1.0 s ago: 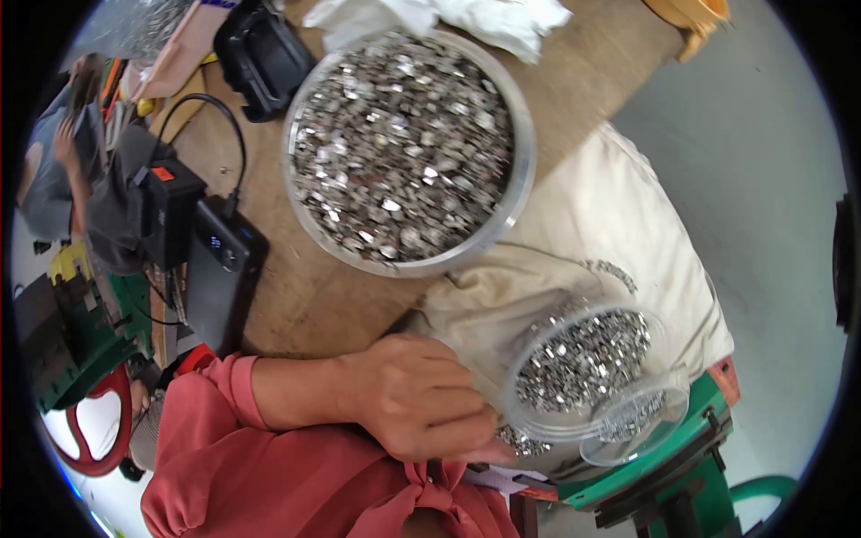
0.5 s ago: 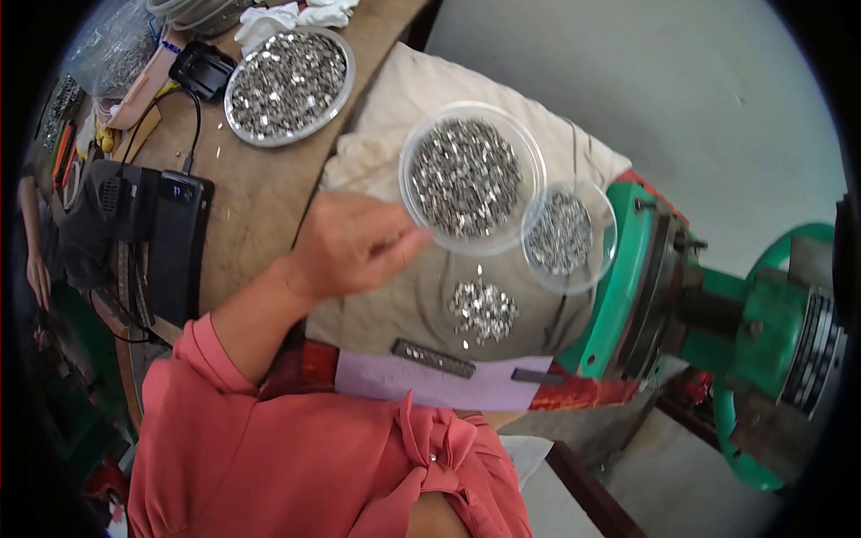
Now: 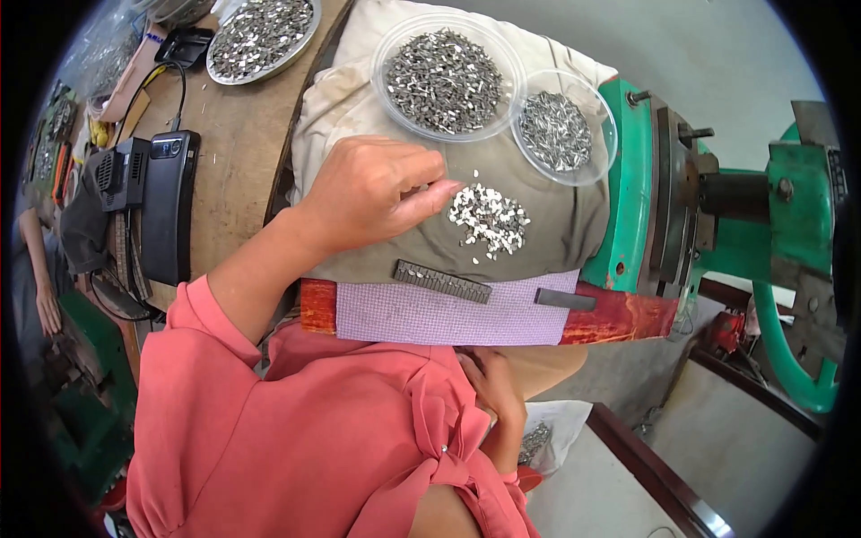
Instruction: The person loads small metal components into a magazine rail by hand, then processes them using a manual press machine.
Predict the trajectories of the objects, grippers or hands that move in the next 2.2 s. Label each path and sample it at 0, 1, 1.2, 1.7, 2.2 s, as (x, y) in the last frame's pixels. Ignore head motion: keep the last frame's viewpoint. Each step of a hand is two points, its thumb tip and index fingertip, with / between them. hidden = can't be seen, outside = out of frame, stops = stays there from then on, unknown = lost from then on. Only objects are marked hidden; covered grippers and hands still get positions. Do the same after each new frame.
left hand: (440, 188)/(421, 192) (421, 283)/(420, 271) (419, 288)/(418, 274) (414, 301)/(419, 274) (417, 290)/(412, 277)
right hand: (463, 352)/(464, 343) (491, 273)/(495, 259) (479, 261)/(480, 246) (517, 277)/(524, 265) (503, 316)/(511, 306)

